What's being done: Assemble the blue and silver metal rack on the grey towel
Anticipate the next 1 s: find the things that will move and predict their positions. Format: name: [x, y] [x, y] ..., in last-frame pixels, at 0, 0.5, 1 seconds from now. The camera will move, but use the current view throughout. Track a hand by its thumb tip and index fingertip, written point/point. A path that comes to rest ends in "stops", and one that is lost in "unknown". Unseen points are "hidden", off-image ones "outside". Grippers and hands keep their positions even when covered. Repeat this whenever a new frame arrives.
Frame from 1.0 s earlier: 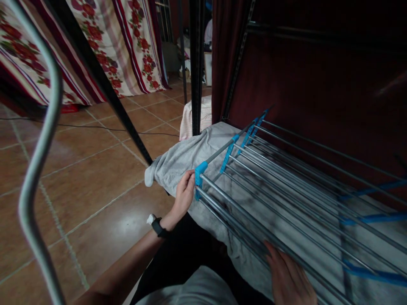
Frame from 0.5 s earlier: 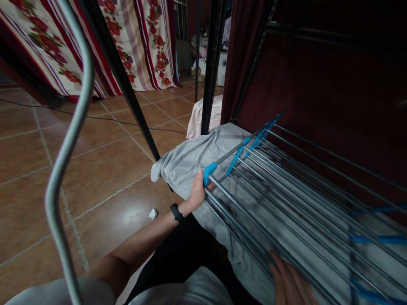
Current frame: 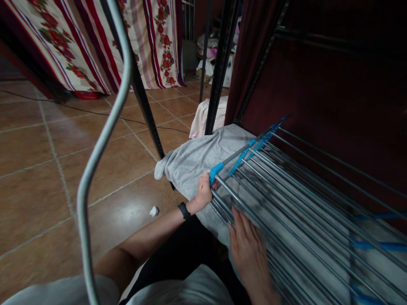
left hand: [204, 174]/[214, 187] [215, 183]/[221, 176] [219, 187]/[218, 181]
right hand: [232, 228]/[232, 209] [231, 215]/[224, 200] [228, 213]/[225, 200]

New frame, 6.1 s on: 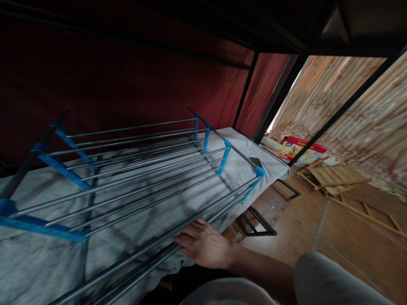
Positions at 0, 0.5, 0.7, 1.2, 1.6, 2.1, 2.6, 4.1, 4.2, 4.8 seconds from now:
blue and silver metal rack: [158, 178] [155, 192] [154, 195] [141, 202] [135, 209] [134, 210] [135, 207] [122, 207] stops
right hand: [177, 254]/[180, 247] [179, 254]/[170, 251] [181, 251]/[171, 248] [182, 258]/[174, 246] [147, 299]/[131, 287] outside outside outside outside outside

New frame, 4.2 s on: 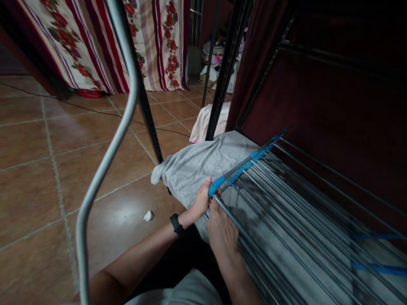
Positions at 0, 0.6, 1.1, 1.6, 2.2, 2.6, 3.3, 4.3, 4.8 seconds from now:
blue and silver metal rack: [293, 212] [293, 213] [294, 213] [295, 214] [301, 225] [304, 224] [316, 230] [312, 228] [310, 222]
left hand: [208, 178]/[219, 197] [209, 177]/[219, 195] [210, 177]/[223, 194] [211, 177]/[223, 194] [211, 177]/[222, 194] [213, 178]/[223, 195] [208, 175]/[223, 194] [208, 176]/[224, 189] [208, 175]/[223, 186]
right hand: [216, 209]/[213, 197] [217, 209]/[214, 193] [217, 208]/[215, 192] [216, 205]/[217, 190] [214, 209]/[215, 199] [229, 232]/[232, 216] [255, 249]/[255, 235] [261, 250]/[259, 235] [262, 253]/[260, 233]

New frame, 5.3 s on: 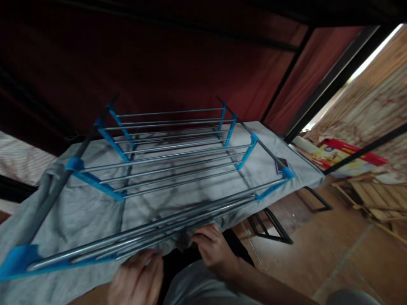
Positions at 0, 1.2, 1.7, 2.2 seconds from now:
blue and silver metal rack: [175, 168] [194, 158] [196, 160] [198, 158]
left hand: [165, 263]/[172, 254] [218, 212]/[225, 202] [230, 211]/[232, 199] [266, 197]/[277, 188]
right hand: [199, 243]/[189, 242] [270, 190]/[270, 184] [271, 187]/[269, 189] [272, 191]/[267, 186]

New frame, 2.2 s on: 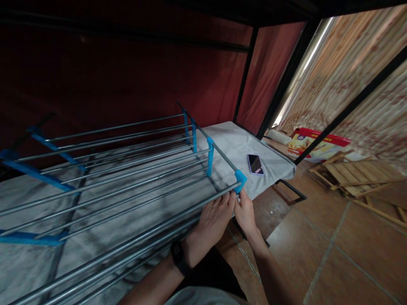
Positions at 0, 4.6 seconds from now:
left hand: [226, 207]/[236, 195] outside

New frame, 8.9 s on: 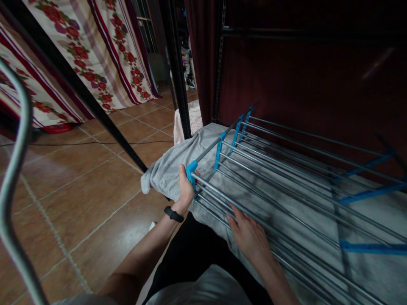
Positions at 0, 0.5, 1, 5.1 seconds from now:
blue and silver metal rack: [275, 188] [275, 187] [273, 187] [277, 176]
left hand: [180, 166]/[198, 176] [185, 164]/[202, 176] [185, 164]/[202, 175] [293, 209]/[292, 213]

